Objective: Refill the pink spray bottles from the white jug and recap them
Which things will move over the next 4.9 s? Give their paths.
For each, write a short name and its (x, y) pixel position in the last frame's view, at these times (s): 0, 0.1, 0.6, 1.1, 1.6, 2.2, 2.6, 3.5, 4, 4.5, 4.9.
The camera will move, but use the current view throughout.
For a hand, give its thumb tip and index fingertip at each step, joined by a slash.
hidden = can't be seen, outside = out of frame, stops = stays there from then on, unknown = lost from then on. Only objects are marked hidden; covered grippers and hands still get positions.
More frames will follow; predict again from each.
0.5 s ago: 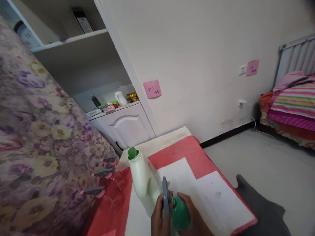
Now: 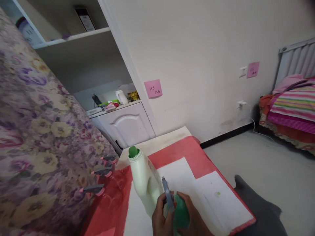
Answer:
green translucent spray bottle: (181, 212) (181, 213) (180, 214) (181, 216) (177, 224) stops
left hand: (175, 203)/(171, 195) (175, 202)/(171, 196) (174, 205)/(173, 196) (173, 205)/(172, 197) (173, 212)/(172, 196) (173, 213)/(170, 198) (174, 213)/(170, 198) (173, 213)/(169, 197) (173, 212)/(169, 194) (167, 195)/(169, 196) (169, 190)/(169, 198)
right hand: (180, 226)/(178, 194) (180, 226)/(178, 194) (180, 225)/(177, 195) (180, 228)/(179, 195) (174, 207)/(167, 197) (175, 208)/(168, 204) (173, 207)/(170, 203) (176, 207)/(172, 207) (174, 207)/(170, 205) (171, 207)/(172, 204) (172, 205)/(171, 203)

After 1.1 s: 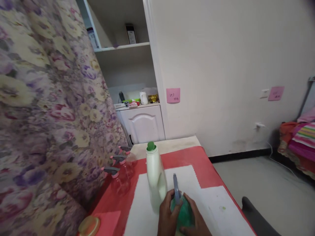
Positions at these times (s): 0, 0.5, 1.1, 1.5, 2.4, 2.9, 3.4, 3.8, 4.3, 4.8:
left hand: (181, 199)/(179, 193) (179, 206)/(179, 191) (179, 207)/(177, 193) (179, 207)/(177, 193) (179, 207)/(177, 193) (179, 205)/(177, 190) (177, 187)/(177, 190) (179, 185)/(177, 192) stops
right hand: (182, 225)/(184, 195) (181, 202)/(176, 191) (182, 203)/(176, 197) (180, 201)/(177, 197) (183, 202)/(180, 200) (181, 202)/(177, 198) (178, 200)/(179, 199) (179, 200)/(179, 197) (181, 205)/(177, 196) (181, 210)/(179, 198)

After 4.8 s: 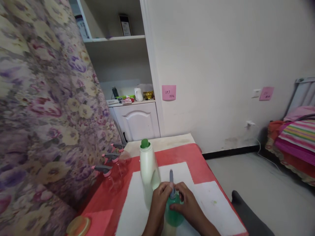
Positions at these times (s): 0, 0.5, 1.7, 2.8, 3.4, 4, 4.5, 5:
left hand: (172, 183)/(175, 188) (172, 185)/(174, 189) (174, 185)/(171, 193) stops
right hand: (174, 207)/(173, 195) (175, 208)/(172, 194) (175, 208)/(172, 194) (171, 195)/(175, 194) stops

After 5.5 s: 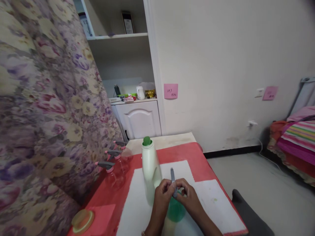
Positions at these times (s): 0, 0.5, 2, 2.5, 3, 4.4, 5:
left hand: (175, 183)/(175, 189) (176, 183)/(176, 188) (172, 184)/(176, 190) (174, 183)/(176, 189) (177, 182)/(178, 190) (175, 185)/(176, 189) (180, 213)/(173, 190)
right hand: (173, 192)/(174, 189) (174, 193)/(175, 188) (223, 189)/(219, 183) unknown

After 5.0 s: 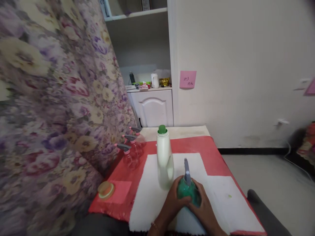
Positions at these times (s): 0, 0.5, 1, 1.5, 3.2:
green translucent spray bottle: (188, 193) (189, 199) (158, 212) (124, 181) (125, 179)
grey and green spray head: (188, 172) (193, 176) (155, 190) (117, 166) (116, 164)
left hand: (191, 199)/(184, 177) (194, 215)/(185, 182) (162, 224)/(154, 194) (128, 179)/(118, 175) (134, 190)/(118, 183)
right hand: (187, 199)/(192, 181) (193, 206)/(196, 188) (190, 210)/(187, 196) (190, 209)/(186, 197) (187, 203)/(185, 196)

